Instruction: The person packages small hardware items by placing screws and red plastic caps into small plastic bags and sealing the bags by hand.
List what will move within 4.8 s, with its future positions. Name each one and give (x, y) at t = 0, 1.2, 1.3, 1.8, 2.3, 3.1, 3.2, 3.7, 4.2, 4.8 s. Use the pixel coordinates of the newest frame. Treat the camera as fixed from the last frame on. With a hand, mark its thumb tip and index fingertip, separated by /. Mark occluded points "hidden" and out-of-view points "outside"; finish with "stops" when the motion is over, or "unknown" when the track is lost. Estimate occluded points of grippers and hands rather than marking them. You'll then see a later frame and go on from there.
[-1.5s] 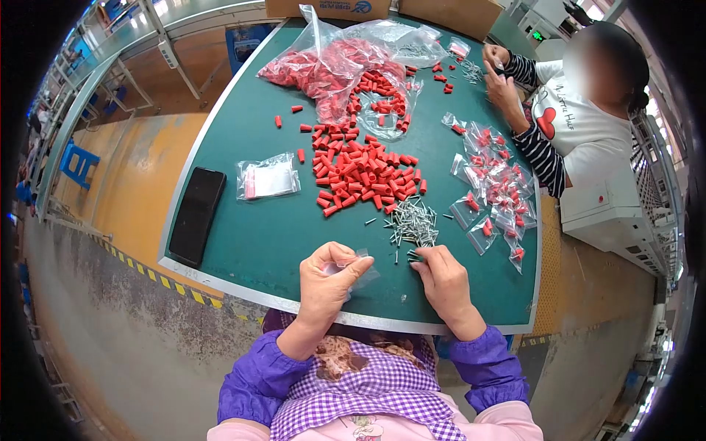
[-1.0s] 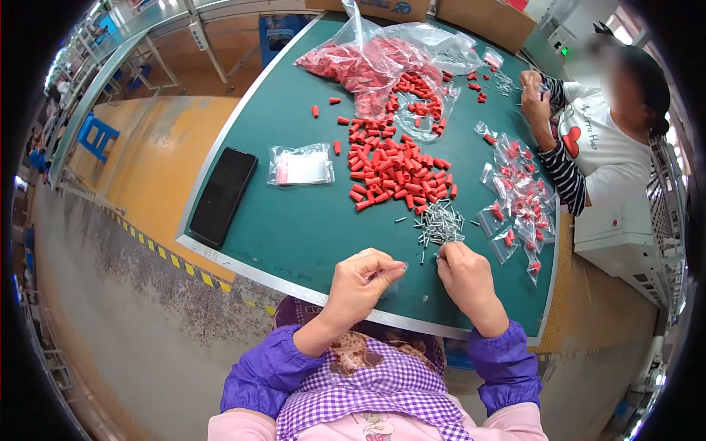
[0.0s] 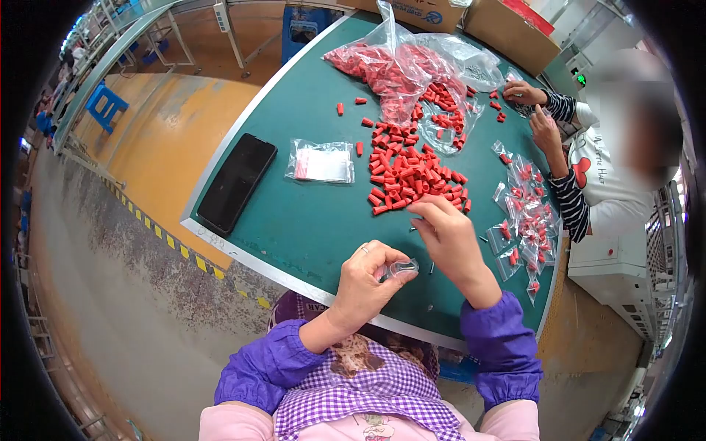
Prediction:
small clear zip bag: (402, 269) (369, 249) (370, 248) (371, 251) (389, 257) (396, 259) (405, 250) (400, 251) (391, 250) (403, 254)
stack of small empty zip bags: (382, 272) (358, 252) (358, 253) (359, 255) (360, 256) (372, 258) (374, 261) (362, 257) (350, 254) (362, 259)
red plastic cap: (411, 205) (379, 242) (376, 241) hidden hidden (406, 256) (407, 251) (403, 250) (395, 253) (403, 259)
left hand: (409, 274)/(402, 262) (387, 246)/(376, 233) (386, 247)/(376, 234) (386, 250)/(382, 235) (391, 251)/(397, 243) (404, 262)/(401, 234) (404, 263)/(400, 232) (396, 251)/(399, 245) (386, 241)/(389, 239) (395, 253)/(394, 249)
right hand: (416, 222)/(417, 210) (392, 249)/(389, 234) (395, 242)/(397, 224) (381, 251)/(385, 240) (402, 246)/(400, 237) (415, 248)/(417, 247) (424, 240)/(428, 241) (414, 250)/(417, 245) (422, 250)/(429, 233) (420, 244)/(416, 243)

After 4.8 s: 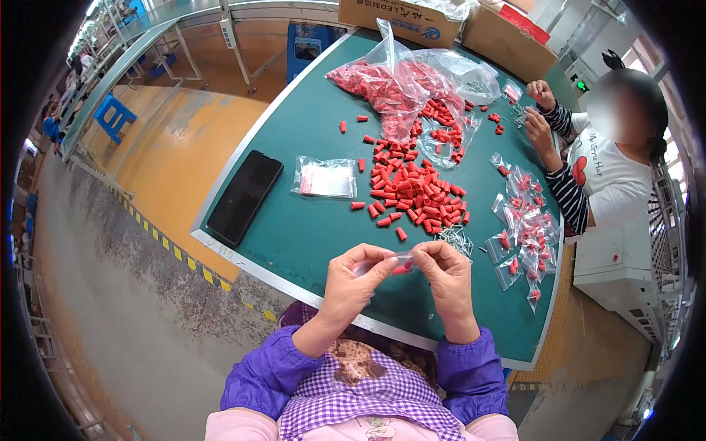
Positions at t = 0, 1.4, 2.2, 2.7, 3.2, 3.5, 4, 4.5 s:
small clear zip bag: hidden hidden hidden (377, 256) (390, 250) (393, 264) (389, 283) (390, 282)
stack of small empty zip bags: (363, 268) (379, 274) (371, 258) (371, 275) (366, 267) (371, 286) (373, 294) (363, 276)
left hand: (394, 262)/(394, 259) (365, 243)/(384, 223) (336, 237)/(385, 216) (354, 229)/(378, 218) (346, 230)/(369, 224) (372, 245)/(383, 237) (389, 262)/(388, 259) (394, 268)/(387, 273)
right hand: (417, 253)/(415, 253) (383, 270)/(383, 273) (378, 263)/(376, 261) (378, 256)/(382, 248) (403, 249)/(403, 246) (403, 253)/(397, 253) (398, 275)/(393, 273) (449, 274)/(443, 261)

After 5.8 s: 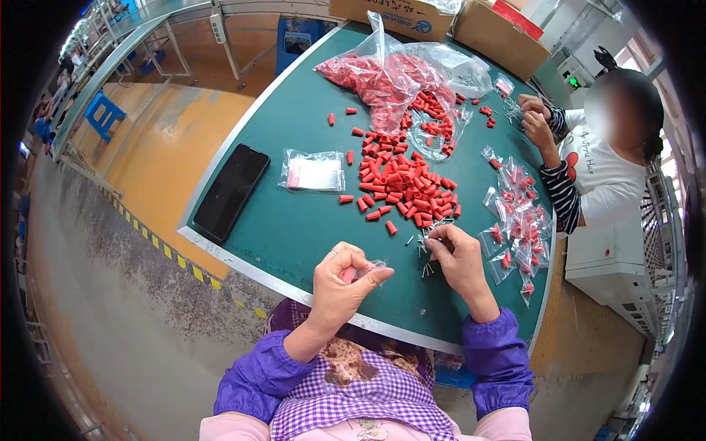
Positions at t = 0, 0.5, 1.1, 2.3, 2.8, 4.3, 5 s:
small clear zip bag: (375, 271) (387, 263) (367, 260) (350, 252) (357, 254) (383, 261) (510, 228)
stack of small empty zip bags: (350, 275) (371, 270) (355, 265) hidden hidden (348, 265) (356, 277)
pinch of silver screws: (426, 243) (405, 255) hidden hidden hidden hidden hidden
red plastic cap: hidden hidden (382, 209) (346, 251) (354, 256) hidden hidden
left hand: (386, 273)/(373, 269) (397, 268)/(382, 261) (381, 261)/(362, 253) (365, 246)/(351, 240) (366, 253)/(356, 242) (381, 263)/(378, 258) (346, 232)/(369, 234)
right hand: (429, 245)/(433, 239) (406, 259)/(407, 252) (385, 224)/(386, 204) (376, 252)/(363, 242) (372, 248)/(370, 239) (392, 258)/(394, 257) (500, 241)/(506, 237)

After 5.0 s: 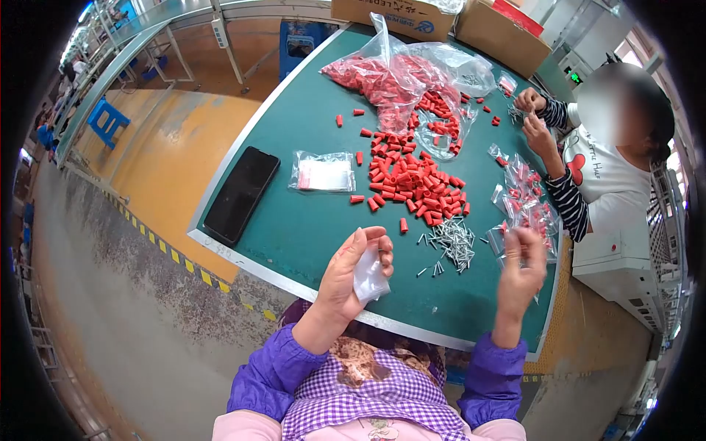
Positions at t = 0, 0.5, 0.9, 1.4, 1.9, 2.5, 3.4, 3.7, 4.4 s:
small clear zip bag: hidden (391, 263) (396, 275) (388, 276) (386, 276) (393, 267) (371, 253) (361, 247) (361, 250)
stack of small empty zip bags: (370, 276) (379, 285) (370, 282) (363, 273) (364, 276) (371, 270) (350, 259) (340, 254) (341, 259)
pinch of silver screws: hidden hidden hidden hidden (438, 227) (418, 252) hidden hidden hidden
red plastic cap: hidden hidden hidden hidden hidden hidden (370, 198) (370, 203) (360, 252)
left hand: (359, 231)/(381, 232) (370, 238)/(396, 237) (385, 259)/(396, 240) (392, 268)/(393, 266) (394, 269)/(395, 264) (401, 274)/(387, 264) (379, 258)/(369, 245) (369, 250)/(356, 239) (370, 252)/(361, 240)
right hand: (509, 236)/(515, 233) (390, 257)/(393, 255) (406, 264)/(408, 265) (452, 257)/(454, 252) (440, 241)/(441, 238) (419, 257)/(421, 248) (372, 205)/(372, 197) (380, 212)/(377, 201) (380, 209)/(379, 203)

